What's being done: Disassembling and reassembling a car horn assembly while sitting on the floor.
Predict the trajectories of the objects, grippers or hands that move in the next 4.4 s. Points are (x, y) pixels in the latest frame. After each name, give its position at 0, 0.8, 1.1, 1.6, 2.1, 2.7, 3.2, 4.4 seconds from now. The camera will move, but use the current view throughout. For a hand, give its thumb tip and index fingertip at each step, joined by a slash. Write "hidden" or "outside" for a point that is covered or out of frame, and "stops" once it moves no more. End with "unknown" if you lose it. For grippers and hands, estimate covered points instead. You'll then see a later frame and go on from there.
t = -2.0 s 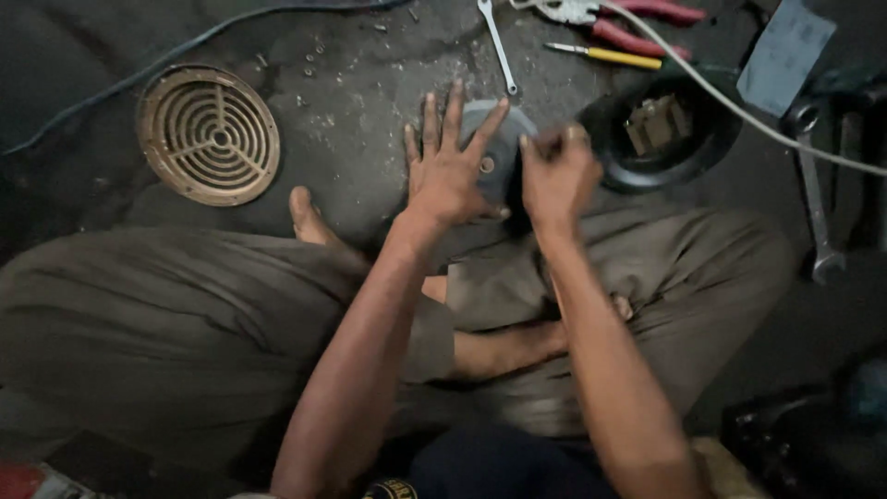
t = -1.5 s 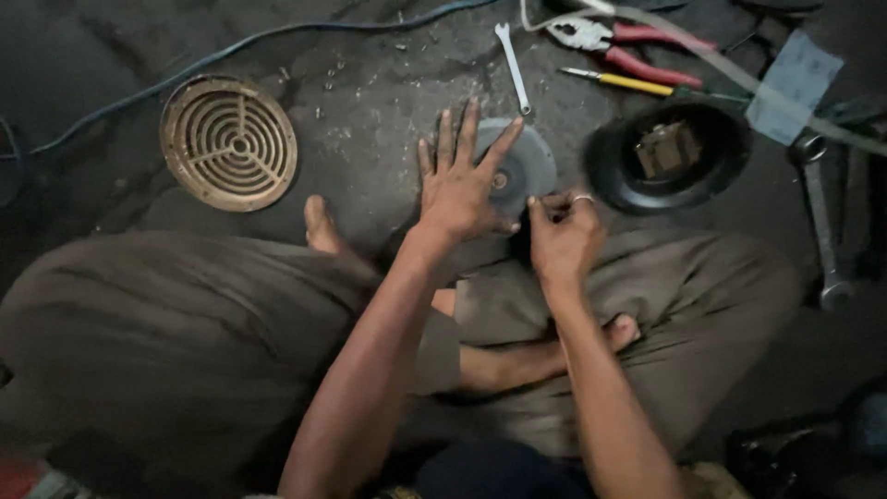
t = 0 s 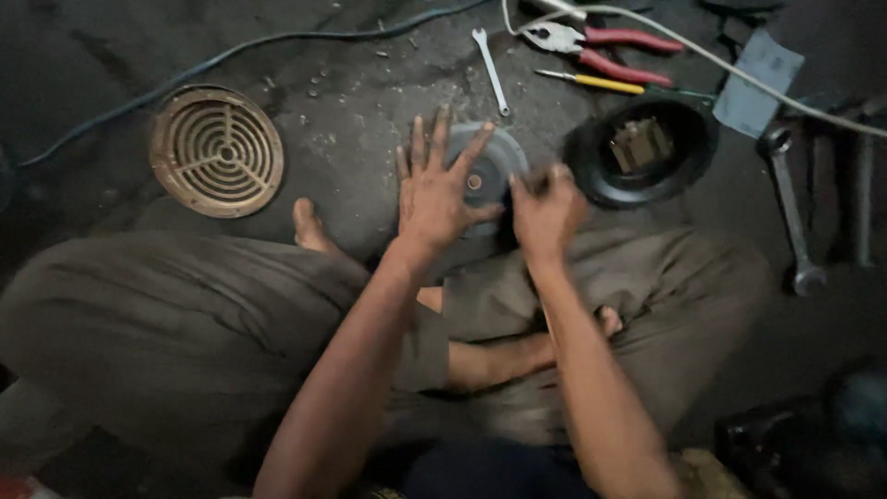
left hand: (498, 220)/(493, 129) (503, 218)/(491, 129) (500, 222)/(489, 127) (495, 217)/(487, 122) (497, 222)/(488, 127) (497, 223)/(490, 129) (497, 222)/(490, 128) (490, 230)/(468, 132)
right hand: (516, 178)/(534, 184) (514, 168)/(539, 176) (512, 178)/(533, 185) (513, 163)/(537, 170) (521, 184)/(543, 192) (523, 172)/(547, 169) (524, 175)/(539, 181) (539, 188)/(543, 193)

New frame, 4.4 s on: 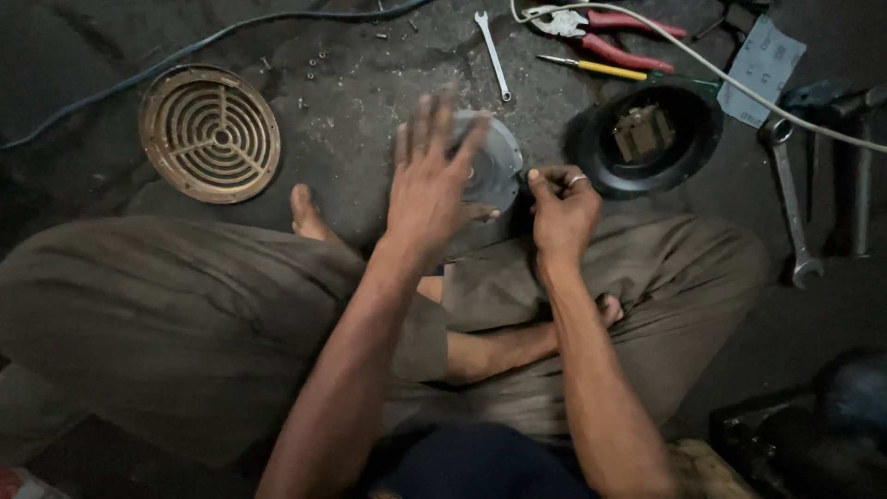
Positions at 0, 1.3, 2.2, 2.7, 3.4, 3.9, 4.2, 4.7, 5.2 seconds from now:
small piece of sandpaper: (534, 182) (510, 153) (515, 191) (505, 147) hidden hidden hidden hidden hidden
left hand: (487, 214)/(465, 113) (480, 225)/(483, 120) (483, 234)/(488, 126) (486, 232)/(488, 124) (486, 227)/(488, 121) (487, 223)/(483, 114) (486, 229)/(485, 118) (484, 228)/(487, 118) (482, 235)/(487, 124)
right hand: (536, 171)/(541, 176) (507, 157)/(529, 173) (507, 176)/(531, 192) (502, 152)/(525, 162) (499, 161)/(524, 171) (497, 147)/(522, 155) (501, 156)/(525, 164) (500, 138)/(527, 148) (504, 156)/(530, 171)

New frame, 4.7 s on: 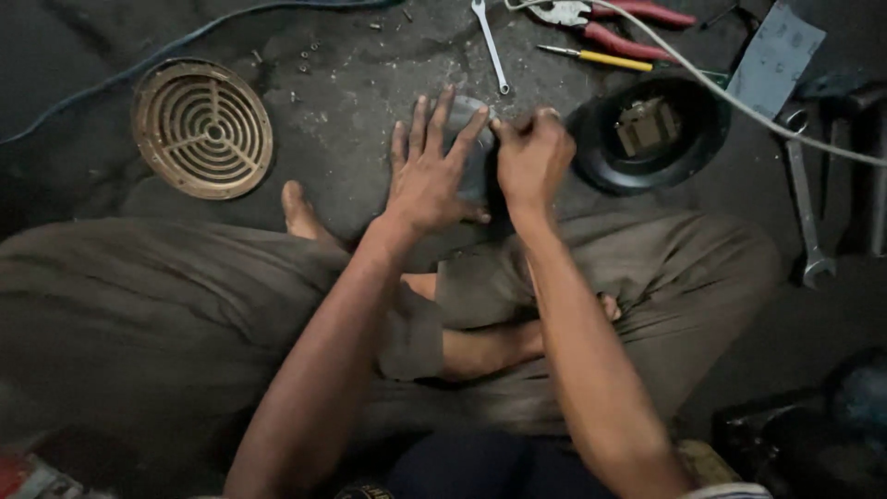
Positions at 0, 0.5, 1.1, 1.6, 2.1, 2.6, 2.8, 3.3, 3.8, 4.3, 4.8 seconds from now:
left hand: (481, 224)/(484, 110) (479, 231)/(484, 117) (480, 230)/(487, 118) (474, 229)/(491, 114) (488, 213)/(428, 106) (475, 231)/(458, 115) (479, 225)/(451, 111) (476, 224)/(459, 109) stops
right hand: (498, 131)/(526, 141) (502, 149)/(529, 164) (498, 133)/(518, 137) (509, 144)/(530, 155) (515, 161)/(529, 165) (499, 172)/(514, 176) (495, 151)/(513, 158) (492, 158)/(514, 168) (493, 155)/(514, 164) (485, 138)/(504, 148) (488, 161)/(507, 169)

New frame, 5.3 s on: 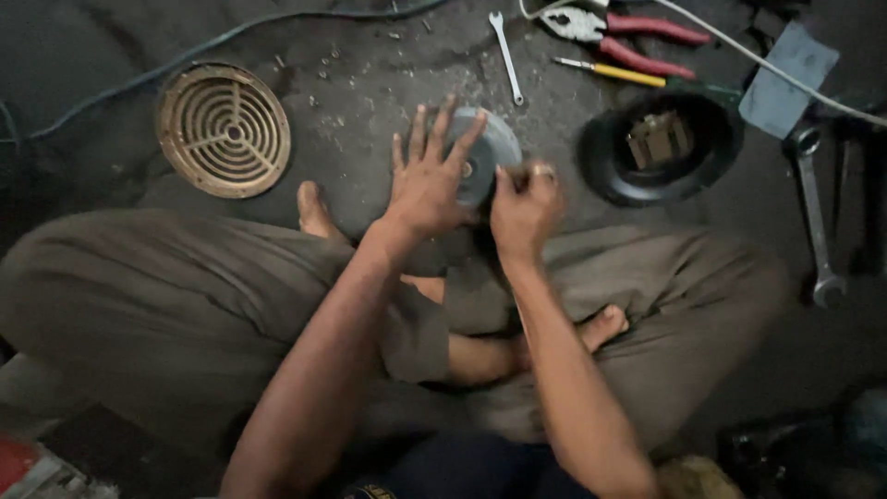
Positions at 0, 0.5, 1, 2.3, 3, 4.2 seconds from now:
left hand: (481, 228)/(483, 119) (484, 225)/(485, 116) (487, 225)/(485, 115) (489, 216)/(478, 110) (485, 228)/(479, 119) (482, 236)/(506, 128)
right hand: (499, 167)/(514, 176) (501, 155)/(517, 162) (504, 162)/(522, 173) (508, 175)/(525, 185) (507, 154)/(525, 160) (514, 168)/(530, 169)

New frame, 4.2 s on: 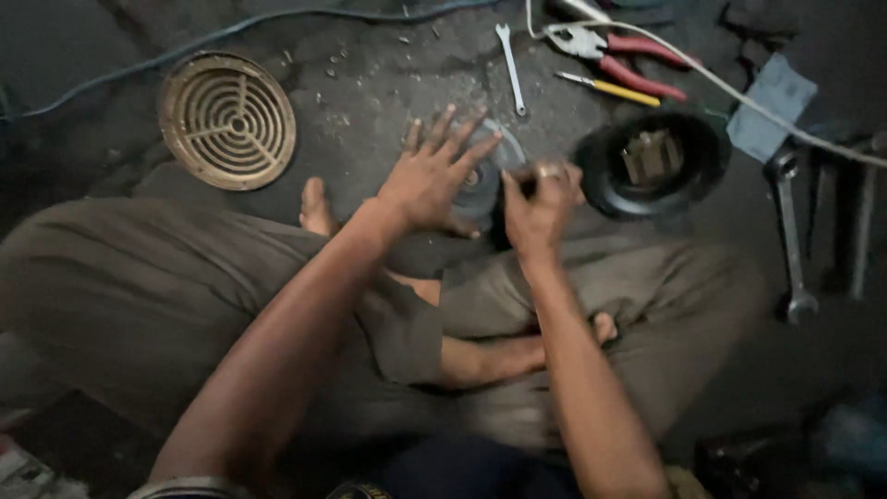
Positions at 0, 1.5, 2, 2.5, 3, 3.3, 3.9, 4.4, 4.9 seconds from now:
grey metal diaphragm disc: (471, 176) (479, 177) (482, 167) stops
black horn housing with coil: (653, 164) (653, 164) (653, 164) (653, 164) (653, 164) (653, 164) (659, 148) (663, 142) (663, 142)
left hand: (473, 235)/(499, 128) (466, 240)/(506, 126) (475, 239)/(505, 123) (483, 233)/(499, 115) (485, 230)/(500, 110) (485, 232)/(499, 112) (482, 228)/(500, 113) (495, 220)/(495, 108) (496, 210)/(514, 130)
right hand: (506, 168)/(521, 169) (516, 175)/(533, 173) (515, 169)/(531, 174) (514, 163)/(530, 172) (514, 181)/(527, 191) (522, 165)/(540, 175) (518, 179)/(540, 190) (529, 170)/(527, 151) (522, 183)/(523, 150)

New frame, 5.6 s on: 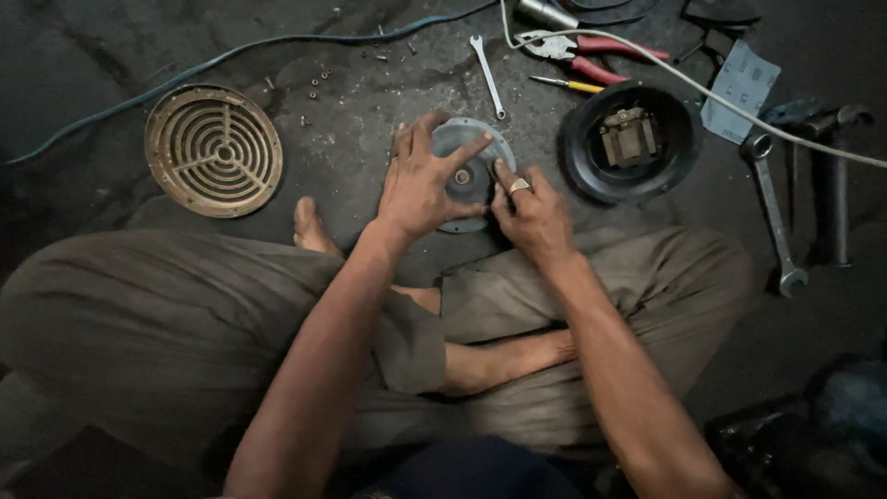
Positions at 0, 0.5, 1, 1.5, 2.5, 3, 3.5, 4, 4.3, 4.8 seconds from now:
left hand: (481, 211)/(490, 137) (481, 212)/(489, 139) (489, 201)/(494, 136) (484, 200)/(493, 134) (485, 200)/(492, 131) (486, 196)/(494, 128) (484, 200)/(492, 133) (485, 195)/(493, 129) stops
right hand: (497, 193)/(496, 161) (500, 193)/(499, 162) (501, 200)/(501, 164) (502, 181)/(502, 145) (511, 192)/(508, 156) (515, 189)/(513, 152) (513, 189)/(510, 154) (516, 190)/(513, 157) (508, 185)/(505, 150) (507, 202)/(503, 177)

